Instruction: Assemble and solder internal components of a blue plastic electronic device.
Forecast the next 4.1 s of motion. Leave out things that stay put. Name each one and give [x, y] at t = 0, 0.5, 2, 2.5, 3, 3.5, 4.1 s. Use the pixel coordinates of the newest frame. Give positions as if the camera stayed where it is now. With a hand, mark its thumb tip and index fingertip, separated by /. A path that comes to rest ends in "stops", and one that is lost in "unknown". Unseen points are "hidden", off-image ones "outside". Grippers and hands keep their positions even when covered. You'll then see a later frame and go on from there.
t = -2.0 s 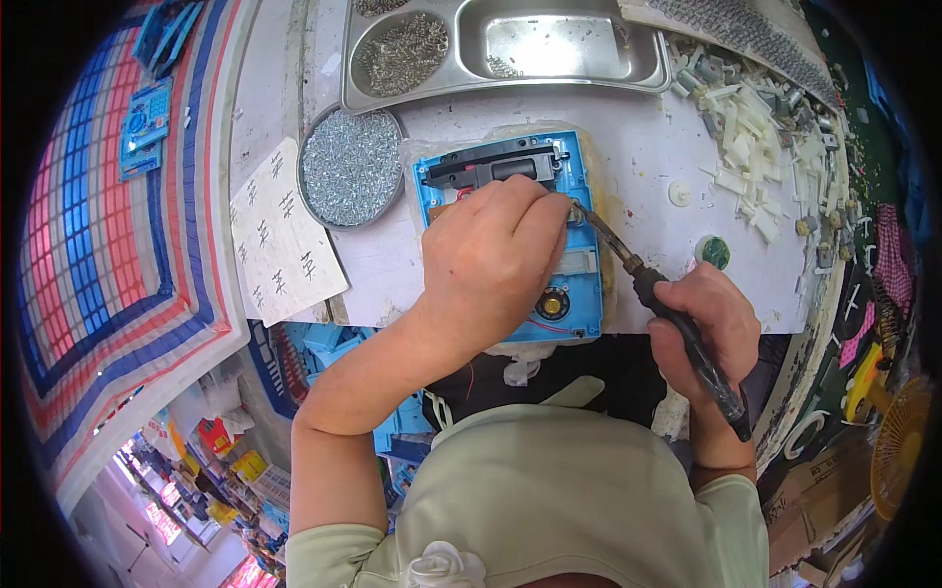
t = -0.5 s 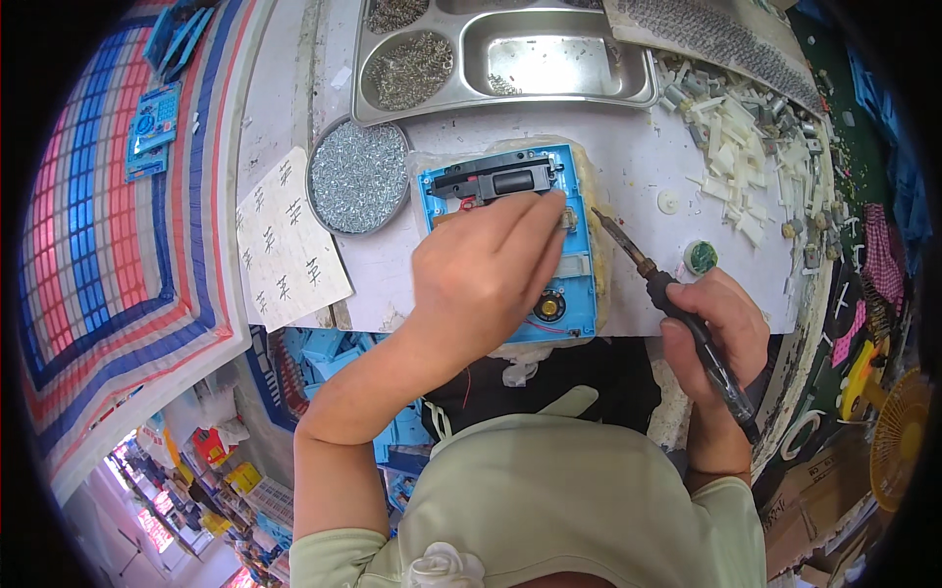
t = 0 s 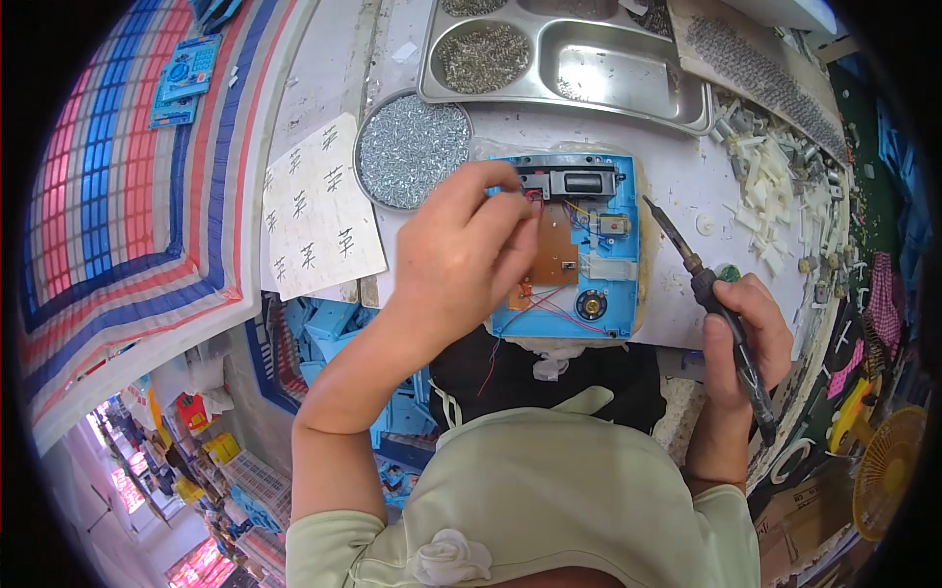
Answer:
black soldering iron: [717, 309] [626, 197] [722, 213] [670, 294] [659, 293] [662, 293] [672, 286]
thin red wire: [536, 200] [576, 204] [567, 210] [567, 200] stops
left hand: [532, 218]/[527, 211] [561, 213]/[562, 199] [562, 222]/[554, 218] [557, 209]/[547, 206] stops
right hand: [699, 315]/[723, 281] [587, 232]/[609, 152] [660, 226]/[698, 170] [653, 303]/[666, 275] [642, 301]/[649, 275] [644, 303]/[649, 280] [655, 297]/[663, 265]

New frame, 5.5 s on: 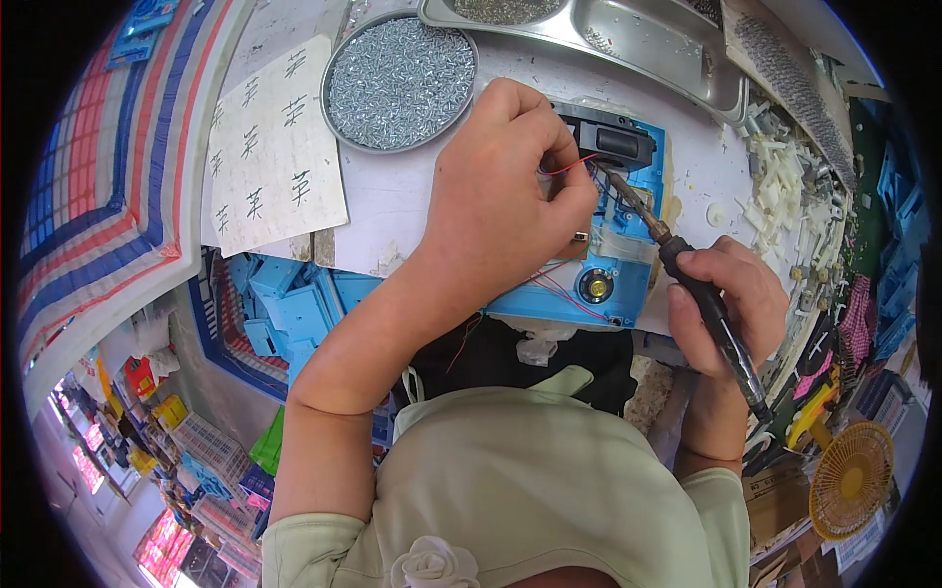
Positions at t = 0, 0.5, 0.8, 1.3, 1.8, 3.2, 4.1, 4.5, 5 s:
black soldering iron: [692, 279] [691, 277] [689, 276] [690, 276] [701, 289] [649, 139] [774, 299] [753, 297] [703, 345]
left hand: [567, 169]/[557, 160] [567, 173]/[556, 165] [567, 171]/[556, 163] [567, 169]/[557, 159] [567, 168]/[556, 160] [557, 253]/[576, 191] [612, 251]/[625, 239] [585, 250]/[594, 242] [578, 260]/[586, 252]
right hand: [669, 286]/[686, 254] [668, 283]/[684, 251] [665, 280]/[683, 249] [667, 277]/[685, 245] [682, 298]/[703, 268] [626, 166]/[609, 91] [718, 308]/[773, 273] [725, 324]/[751, 273] [688, 355]/[698, 319]

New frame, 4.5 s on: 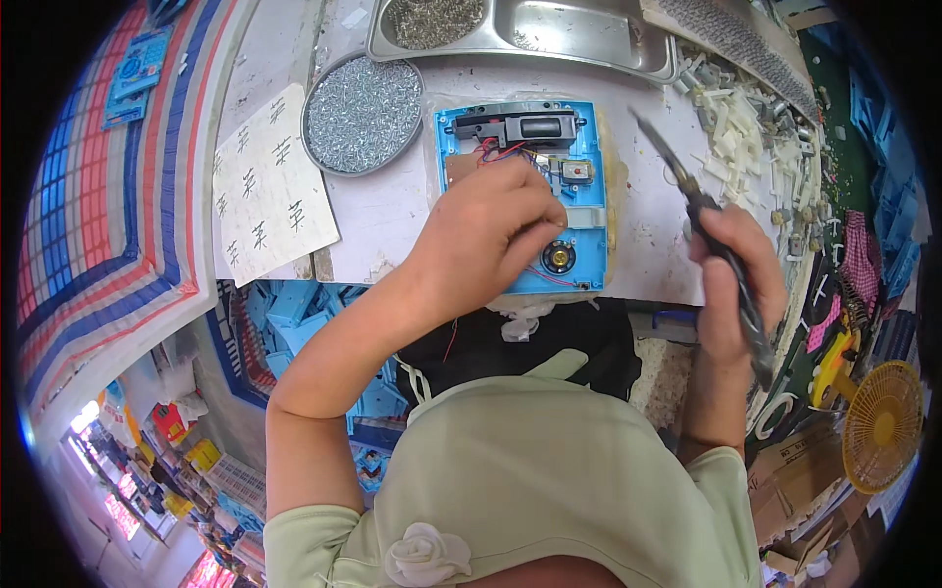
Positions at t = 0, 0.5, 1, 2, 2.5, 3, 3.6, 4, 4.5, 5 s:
black soldering iron: [712, 235] [672, 293] [663, 289] [712, 280] [673, 288] [666, 293] [806, 336] [852, 413] [855, 317] [855, 317]
right hand: [690, 268]/[706, 213] [664, 308]/[666, 271] [656, 305]/[656, 271] [715, 295]/[718, 257] [670, 309]/[670, 271] [659, 311]/[662, 276] [813, 352]/[822, 321] [857, 418]/[859, 412] [778, 320]/[779, 299] [587, 171]/[616, 172]

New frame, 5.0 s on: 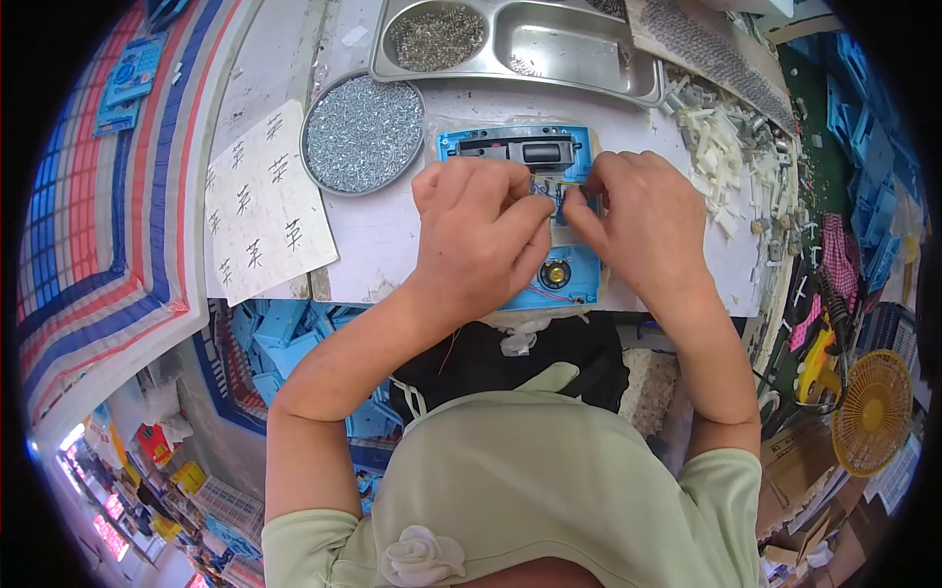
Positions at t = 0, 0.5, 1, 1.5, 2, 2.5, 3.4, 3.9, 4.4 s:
blue plastic back cover: hidden hidden hidden [882, 141] [882, 166] [496, 117] [522, 216] [530, 214] [520, 217]
left hand: [534, 225]/[549, 205] [546, 226]/[562, 196] [541, 197]/[553, 180] [555, 186]/[563, 165] [553, 175]/[574, 145] [499, 147]/[501, 105] [488, 253]/[432, 184] [403, 199]/[393, 175] [353, 148]/[347, 148]
right hand: [578, 192]/[605, 193] [578, 192]/[603, 193] [576, 203]/[593, 203] [851, 132]/[877, 150] [899, 187]/[902, 185] [614, 181]/[650, 69] [579, 235]/[565, 195] [597, 239]/[576, 202] [388, 119]/[393, 110]

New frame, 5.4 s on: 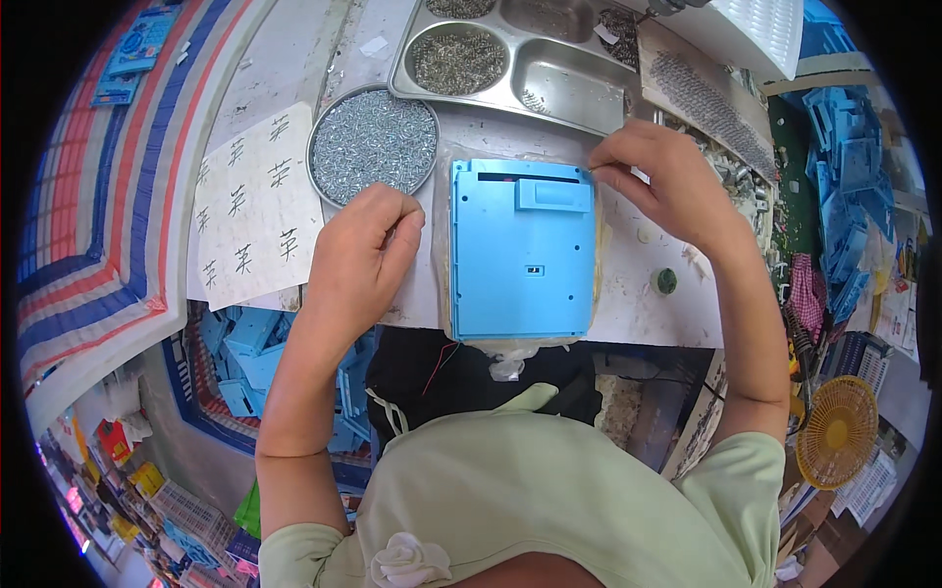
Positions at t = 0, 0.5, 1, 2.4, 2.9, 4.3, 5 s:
gray electric screwdriver: [674, 4] [674, 4] [674, 4] hidden hidden [724, 16] [799, 290]
left hand: [414, 216]/[408, 221] [495, 235]/[499, 235] [463, 232]/[463, 229] [551, 264]/[568, 246] [530, 257]/[563, 230] [338, 147]/[327, 147] [507, 239]/[504, 206]
right hand: [604, 172]/[603, 161] [545, 230]/[549, 214] [565, 216]/[578, 212] [589, 169]/[598, 161] [597, 281]/[609, 267] unknown

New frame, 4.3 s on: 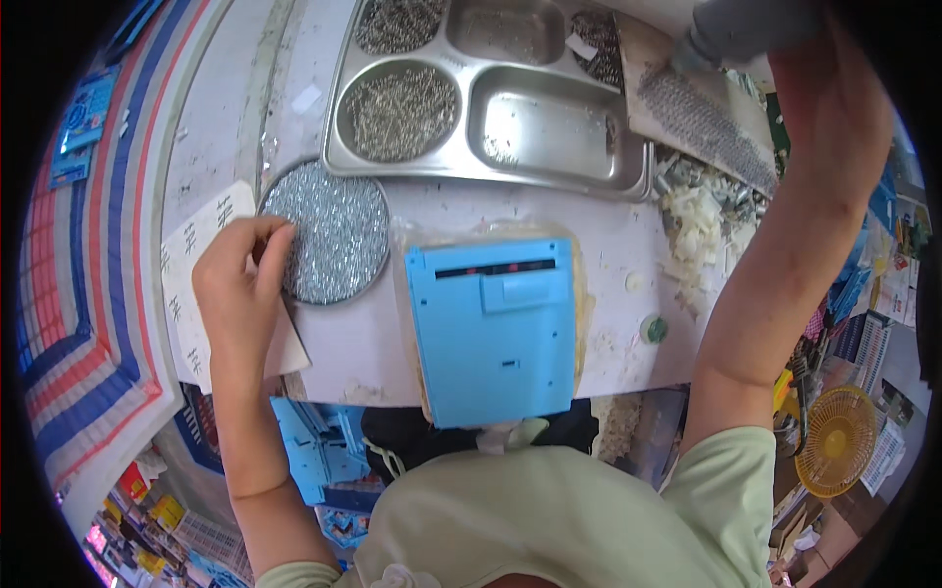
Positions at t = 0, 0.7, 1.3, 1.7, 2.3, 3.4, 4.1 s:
gray electric screwdriver: [743, 29] [799, 395] [756, 451] [729, 531] [697, 504] [682, 483] [728, 295]
left hand: [286, 231]/[274, 232] [477, 338]/[467, 317] [555, 388]/[552, 377] [557, 437]/[549, 432] [515, 385]/[489, 380] stops

